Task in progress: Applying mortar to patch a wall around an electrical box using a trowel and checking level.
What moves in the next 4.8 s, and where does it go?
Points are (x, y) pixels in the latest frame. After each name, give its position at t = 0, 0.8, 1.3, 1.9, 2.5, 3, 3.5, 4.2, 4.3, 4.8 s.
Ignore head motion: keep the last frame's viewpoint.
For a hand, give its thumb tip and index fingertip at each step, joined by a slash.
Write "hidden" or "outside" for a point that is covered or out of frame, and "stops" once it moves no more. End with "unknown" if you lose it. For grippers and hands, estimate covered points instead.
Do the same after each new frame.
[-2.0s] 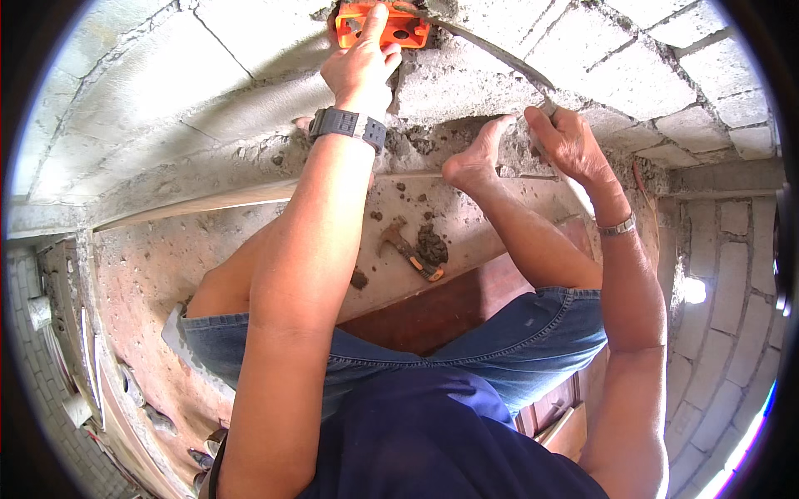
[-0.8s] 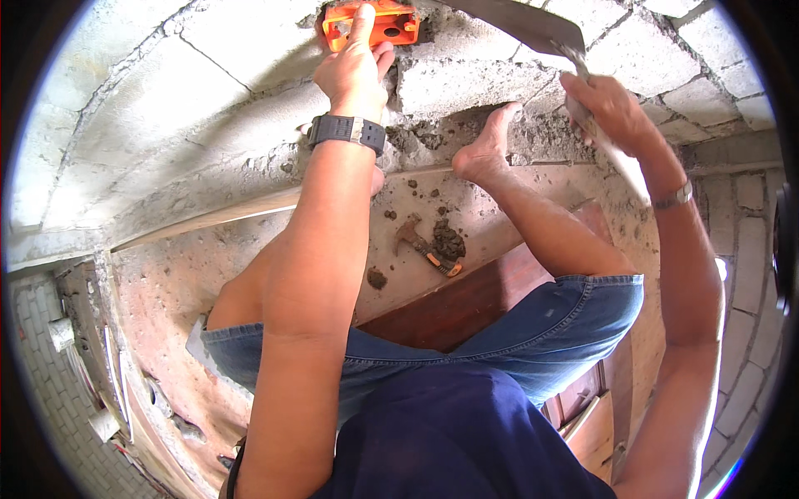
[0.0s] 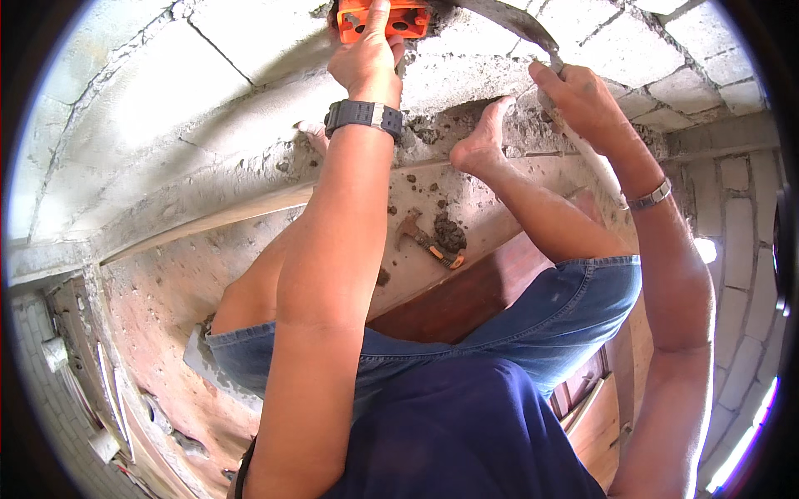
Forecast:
steel trowel with wooden handle: (524, 27) (548, 76) (595, 42) (649, 142) (676, 211) (667, 209) (655, 66) (257, 203) (330, 158) (550, 180)
left hand: (382, 1)/(375, 30) (378, 1)/(367, 30) (384, 0)/(375, 13) outside/(372, 17) (368, 6)/(369, 43) (378, 93)/(369, 109) (124, 336)/(132, 316) (284, 376)/(291, 373) (267, 377)/(273, 375) (456, 231)/(425, 212)
right hand: (533, 70)/(548, 93) (558, 109)/(573, 124) (560, 55)/(584, 83) (644, 158)/(623, 186) (662, 247)/(641, 257) (655, 245)/(634, 249) (616, 232)/(591, 189) (334, 231)/(283, 239) (416, 249)/(389, 227) (590, 230)/(604, 210)

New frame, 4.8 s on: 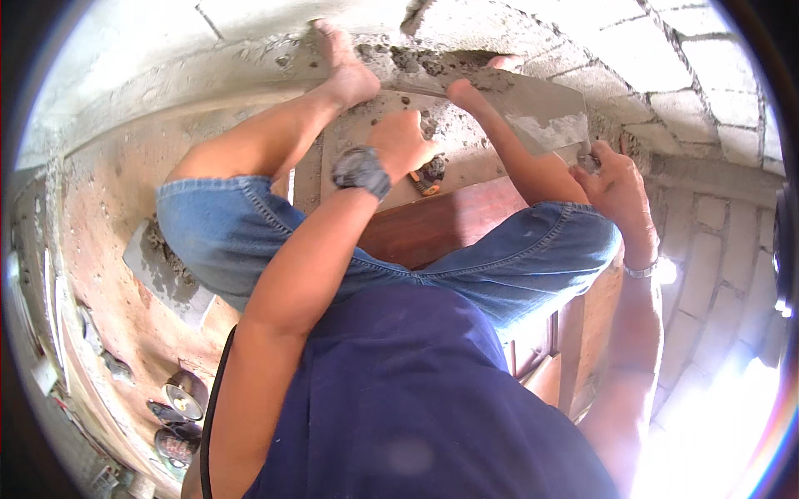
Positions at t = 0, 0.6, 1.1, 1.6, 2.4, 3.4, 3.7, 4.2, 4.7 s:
steel trowel with wooden handle: (547, 117) (548, 135) (555, 131) (565, 131) (562, 134) (526, 7) outside outside outside
clump of gray mortar: (433, 168) (433, 168) (441, 167) (440, 164) (447, 57) outside outside outside outside
left hand: (443, 145)/(415, 122) (425, 178)/(425, 157) (430, 179)/(435, 165) (429, 180)/(435, 164) (434, 56)/(430, 50) outside outside outside outside
right hand: (578, 171)/(593, 159) (570, 182)/(577, 168) (575, 177)/(584, 165) (585, 176)/(596, 167) (585, 174)/(594, 164) (568, 62)/(582, 59) (567, 29)/(573, 26) (589, 6)/(596, 22) (594, 1)/(605, 24)

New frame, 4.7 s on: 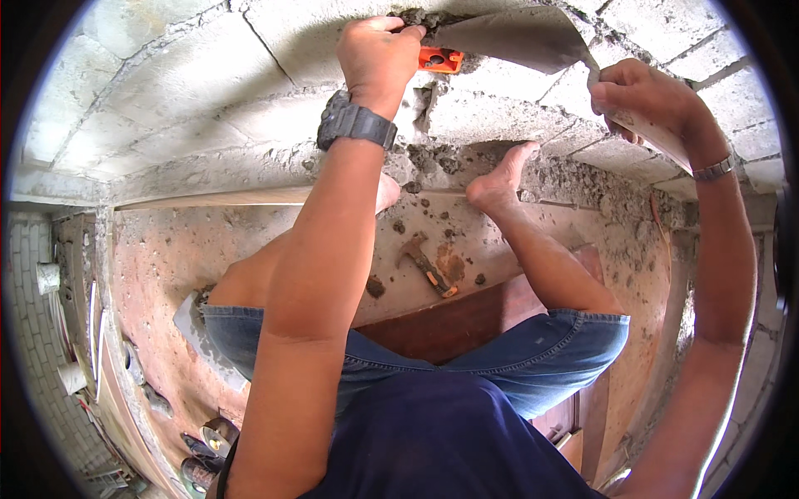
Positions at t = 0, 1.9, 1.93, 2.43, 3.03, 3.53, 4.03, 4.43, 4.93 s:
steel trowel with wooden handle: (537, 39) (568, 89) (561, 83) (527, 56) (605, 141) (581, 132) (525, 62) (551, 75) (550, 98)
left hand: (422, 29)/(400, 26) (414, 55)/(395, 44) (415, 57)/(395, 45) (420, 40)/(388, 42) (411, 35)/(398, 53) (408, 30)/(394, 42) (391, 34)/(409, 48) (393, 31)/(408, 39) (393, 32)/(405, 50)
right hand: (591, 95)/(607, 117) (588, 172)/(601, 193) (581, 163)/(595, 183) (549, 119)/(569, 143) (603, 219)/(608, 223) (585, 209)/(592, 200) (536, 146)/(530, 132) (564, 166)/(546, 140) (561, 183)/(567, 182)

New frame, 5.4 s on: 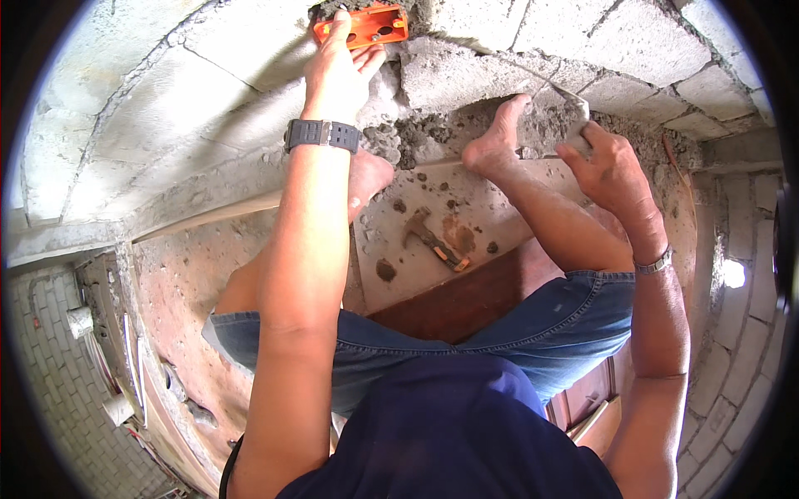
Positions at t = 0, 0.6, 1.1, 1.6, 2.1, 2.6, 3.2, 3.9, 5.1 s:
steel trowel with wooden handle: (556, 87) (515, 18) (582, 22) outside (499, 1) (489, 8) (533, 20) (567, 101) (627, 126)
left hand: (337, 13)/(354, 27) (352, 11)/(358, 23) (359, 10)/(365, 24) (329, 21)/(357, 22) (328, 19)/(357, 21) (328, 19)/(358, 20) (326, 19)/(357, 26) (341, 12)/(355, 23) (340, 13)/(352, 28)
right hand: (563, 144)/(580, 139) (552, 75)/(583, 76) (595, 117)/(619, 127) (503, 60)/(540, 57) (527, 78)/(555, 76) (524, 83)/(555, 76) (554, 99)/(573, 98) (574, 173)/(586, 174) (616, 206)/(623, 221)

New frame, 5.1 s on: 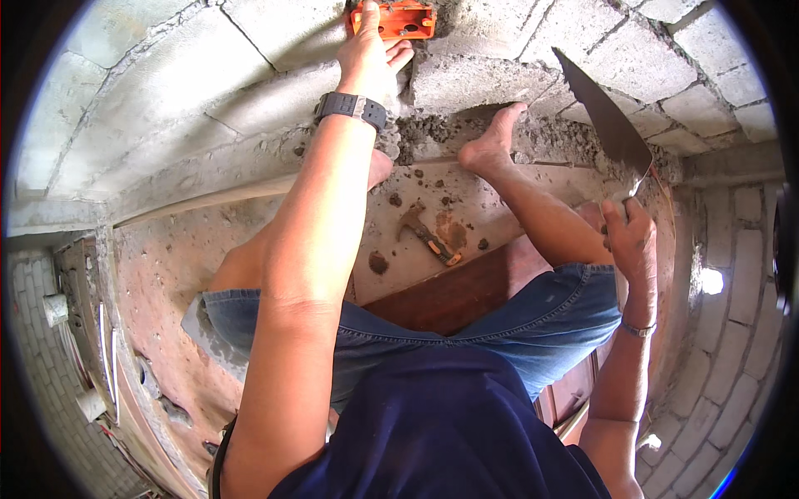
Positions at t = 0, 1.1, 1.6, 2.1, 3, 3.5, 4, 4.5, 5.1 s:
steel trowel with wooden handle: (618, 131) (530, 110) (116, 230) (163, 283) (268, 280) (272, 280) (266, 287) (249, 291) (233, 232)
left hand: (372, 5)/(375, 22) (321, 142)/(331, 141) (193, 261)/(227, 239) (250, 390)/(254, 388) (285, 380)/(279, 394) (285, 381)/(279, 394) (286, 378)/(280, 394) (287, 378)/(279, 395) (278, 381)/(274, 394)
right hand: (607, 199)/(613, 215) (533, 225)/(546, 215) (139, 249)/(189, 218) (165, 259)/(181, 228) (264, 255)/(278, 235) (275, 258)/(278, 237) (270, 272)/(275, 250) (256, 277)/(258, 264) (267, 266)/(291, 236)

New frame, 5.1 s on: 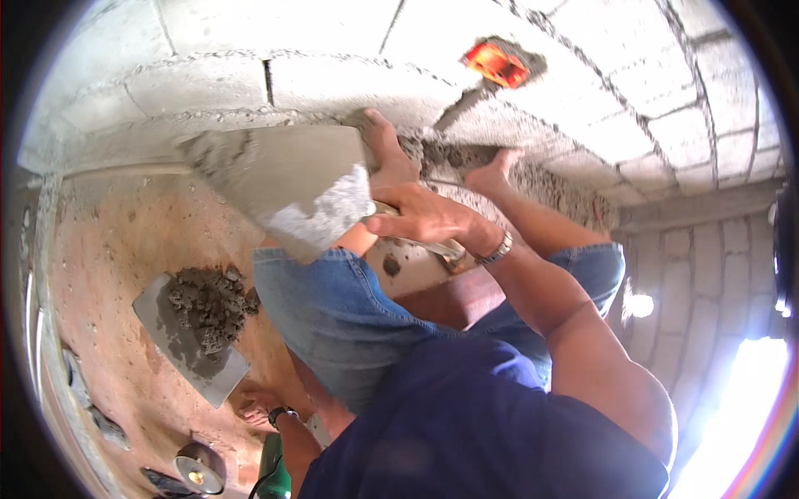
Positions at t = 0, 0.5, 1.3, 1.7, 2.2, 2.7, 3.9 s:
steel trowel with wooden handle: (306, 187) (447, 147) (434, 94) (433, 71) (473, 42) (484, 21) (420, 87)
flat gray metal mortar board: (190, 339) (194, 336) (449, 354) stops
left hand: (241, 398)/(234, 413) (211, 385)/(212, 385) (430, 241)/(403, 193) (380, 148)/(367, 143) outside/(390, 25) outside (389, 285)/(371, 235)
right hand: (364, 228)/(367, 210) (443, 210)/(428, 221) (407, 134)/(404, 132) (405, 92)/(385, 107) (437, 24)/(399, 41) (471, 4)/(454, 8) (387, 126)/(371, 162)

